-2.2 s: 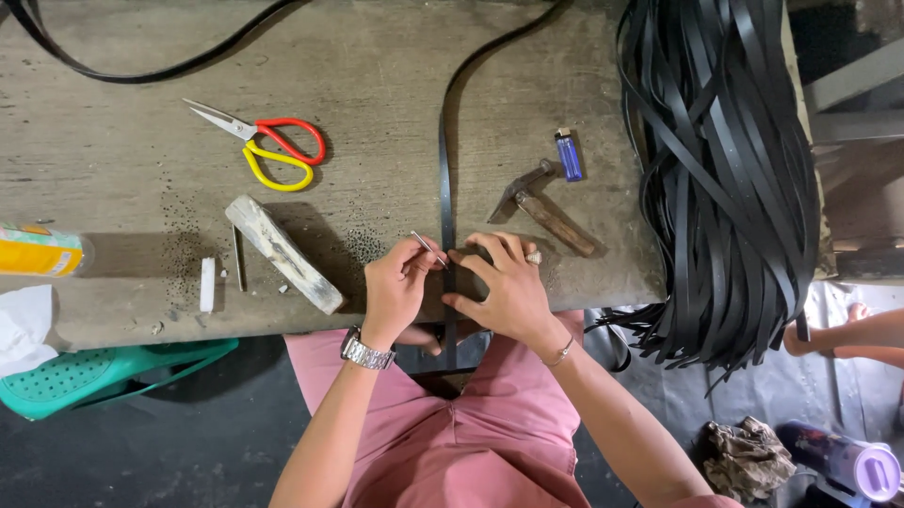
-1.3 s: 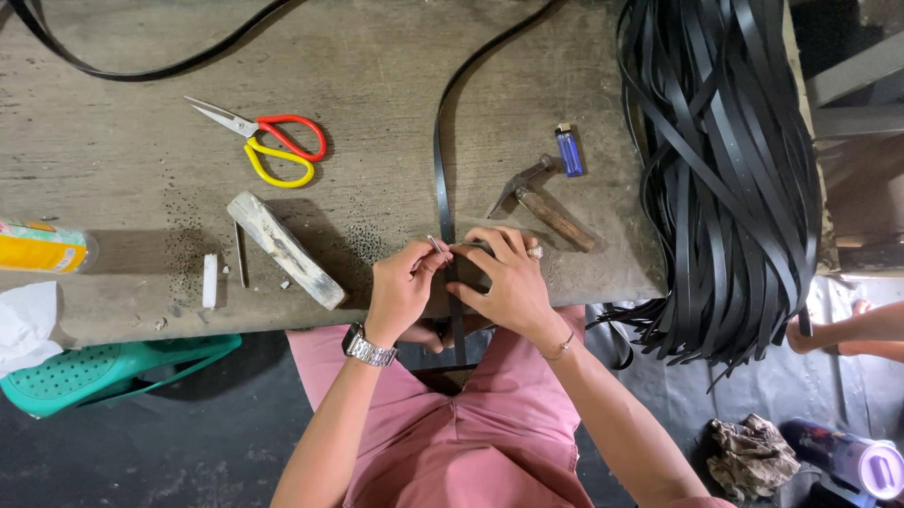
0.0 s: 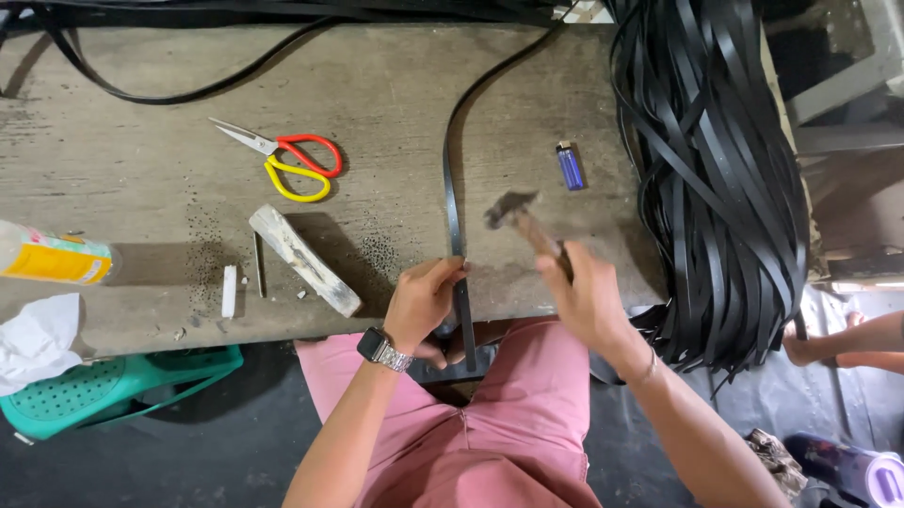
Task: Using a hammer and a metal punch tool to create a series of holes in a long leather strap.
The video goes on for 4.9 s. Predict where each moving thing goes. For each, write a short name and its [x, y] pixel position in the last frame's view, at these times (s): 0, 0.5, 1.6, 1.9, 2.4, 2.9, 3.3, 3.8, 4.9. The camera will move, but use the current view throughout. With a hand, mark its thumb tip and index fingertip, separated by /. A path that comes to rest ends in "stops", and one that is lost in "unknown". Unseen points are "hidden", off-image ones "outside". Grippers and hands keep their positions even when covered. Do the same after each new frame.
wooden-handled hammer: [534, 234] [531, 270] [538, 221] [538, 221] [538, 221] [535, 224] [542, 249] [522, 265] [533, 224]
thin metal punch: [463, 267] [465, 268] [431, 242] [445, 249] [450, 249] [456, 253] [464, 257] [463, 260] [433, 246]
left hand: [461, 265]/[467, 267] [466, 268]/[463, 273] [432, 245]/[441, 249] [450, 250]/[456, 254] [454, 251]/[459, 257] [459, 254]/[462, 261] [455, 260]/[464, 263] [457, 261]/[463, 265] [437, 245]/[441, 250]
right hand: [538, 256]/[561, 276] [535, 303]/[559, 297] [454, 301]/[460, 261] [455, 303]/[458, 256] [455, 303]/[460, 257] [529, 243]/[550, 218] [525, 275]/[546, 281] [516, 299]/[538, 309] [460, 297]/[464, 264]

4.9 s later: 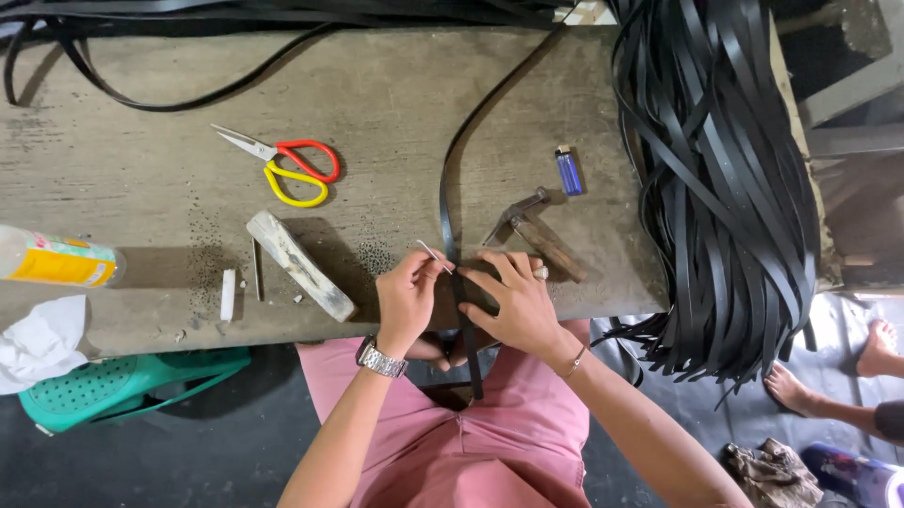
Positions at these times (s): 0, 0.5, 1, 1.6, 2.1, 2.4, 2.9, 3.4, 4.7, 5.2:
wooden-handled hammer: [534, 233] [534, 233] [534, 233] [526, 255] [520, 271] [536, 232] [539, 227] [539, 227] [533, 237] [547, 282]
thin metal punch: [434, 255] [447, 261] [452, 265] [461, 271] [463, 270] [462, 270] [459, 269] [444, 256] [459, 271] [461, 268]
left hand: [438, 255]/[442, 260] [453, 264]/[458, 270] [451, 268]/[457, 274] [458, 270]/[465, 274] [459, 271]/[465, 272] [460, 273]/[465, 275] [456, 270]/[458, 275] [450, 258]/[455, 262] [453, 267]/[460, 273] [455, 267]/[460, 273]
right hand: [461, 307]/[466, 273] [464, 306]/[465, 275] [464, 302]/[472, 279] [525, 275]/[540, 282] [539, 297]/[543, 276] [531, 253]/[553, 258] [459, 294]/[460, 260] [462, 309]/[470, 275] [531, 264]/[553, 277] [524, 303]/[538, 300]

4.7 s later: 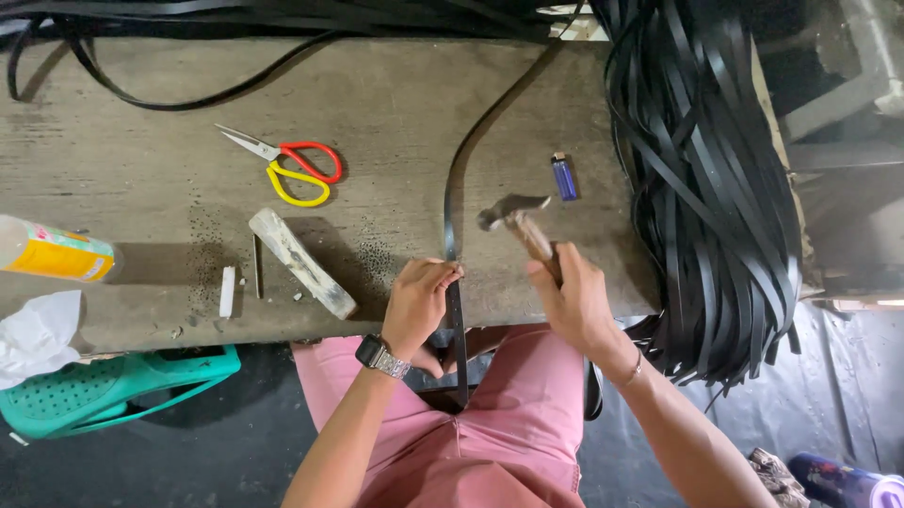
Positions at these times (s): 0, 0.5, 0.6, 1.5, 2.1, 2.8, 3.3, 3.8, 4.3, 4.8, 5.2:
wooden-handled hammer: [531, 236] [546, 276] [496, 265] [530, 224] [530, 224] [530, 224] [536, 229] [542, 280] [549, 234] [543, 222] [543, 222]
thin metal punch: [458, 270] [460, 267] [456, 271] [448, 255] [441, 253] [454, 263] [458, 272] [459, 269] [459, 273] [433, 251] [434, 252]
right hand: [529, 262]/[550, 275] [523, 297]/[536, 296] [505, 293]/[524, 299] [450, 298]/[461, 269] [452, 323]/[462, 276] [458, 315]/[464, 270] [532, 244]/[549, 240] [528, 302]/[539, 286] [548, 249]/[559, 233] [453, 299]/[459, 263] [454, 312]/[457, 268]

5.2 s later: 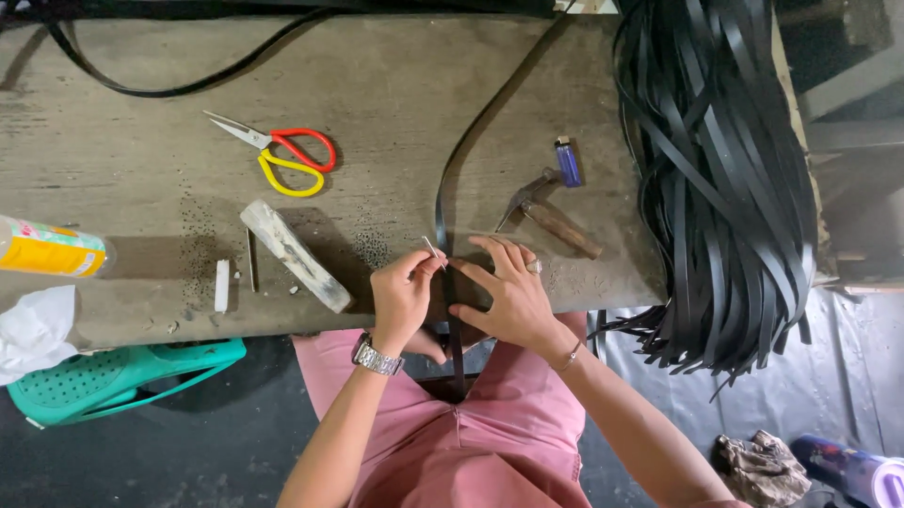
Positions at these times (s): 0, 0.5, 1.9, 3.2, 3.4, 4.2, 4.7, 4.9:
wooden-handled hammer: [545, 217] [545, 217] [497, 274] [533, 212] [533, 212] [533, 212] [527, 239] [492, 264]
thin metal punch: [432, 250] [437, 253] [457, 267] [435, 250] [437, 251] [447, 256] [452, 262] [454, 262]
right hand: [453, 311]/[457, 266] [453, 311]/[456, 267] [502, 301]/[517, 292] [454, 301]/[460, 265] [455, 301]/[458, 264] [521, 240]/[540, 209] [526, 268]/[551, 288] [503, 296]/[522, 287]

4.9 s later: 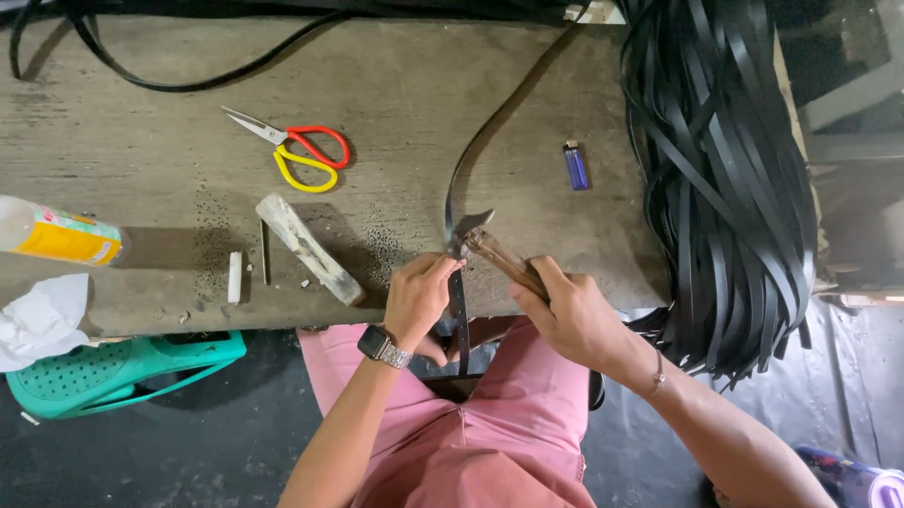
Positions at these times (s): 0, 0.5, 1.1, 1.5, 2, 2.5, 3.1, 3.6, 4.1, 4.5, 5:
wooden-handled hammer: [500, 258] [515, 245] [537, 210] [537, 210] [537, 210] [537, 210] [541, 211] [551, 259] [542, 213] [533, 215] [533, 215]
thin metal punch: [462, 258] [458, 258] [454, 255] [436, 241] [444, 244] [453, 248] [460, 251] [459, 253] [461, 251] [456, 248] [436, 233]
left hand: [453, 259]/[460, 257] [455, 261]/[460, 260] [448, 259]/[455, 264] [442, 247]/[449, 253] [450, 248]/[456, 254] [455, 251]/[457, 258] [456, 252]/[461, 256] [457, 253]/[460, 255] [457, 255]/[462, 257] [453, 253]/[459, 256] [443, 239]/[449, 245]
right hand: [510, 290]/[529, 282] [520, 276]/[539, 285] [454, 284]/[458, 247] [452, 294]/[460, 245] [452, 302]/[458, 251] [452, 301]/[459, 254] [549, 226]/[564, 251] [535, 283]/[544, 277] [541, 237]/[558, 228] [460, 281]/[465, 243] [459, 291]/[467, 261]

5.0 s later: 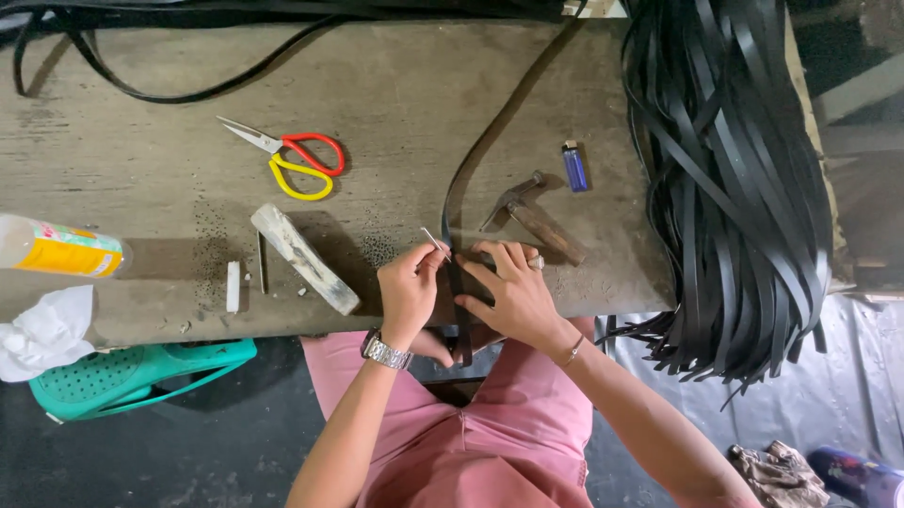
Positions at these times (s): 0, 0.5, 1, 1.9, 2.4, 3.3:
wooden-handled hammer: [533, 220] [533, 220] [533, 218] [495, 256] [540, 219] [540, 219]
thin metal punch: [434, 241] [437, 245] [452, 251] [454, 257] [451, 255] [446, 345]
left hand: [441, 247]/[447, 253] [444, 250]/[450, 255] [443, 255]/[456, 259] [447, 258]/[457, 259] [448, 258]/[456, 263] [451, 356]/[456, 359]
right hand: [459, 299]/[467, 268] [458, 302]/[467, 270] [538, 239]/[553, 223] [505, 275]/[518, 285] [476, 279]/[482, 245] [472, 285]/[465, 255]

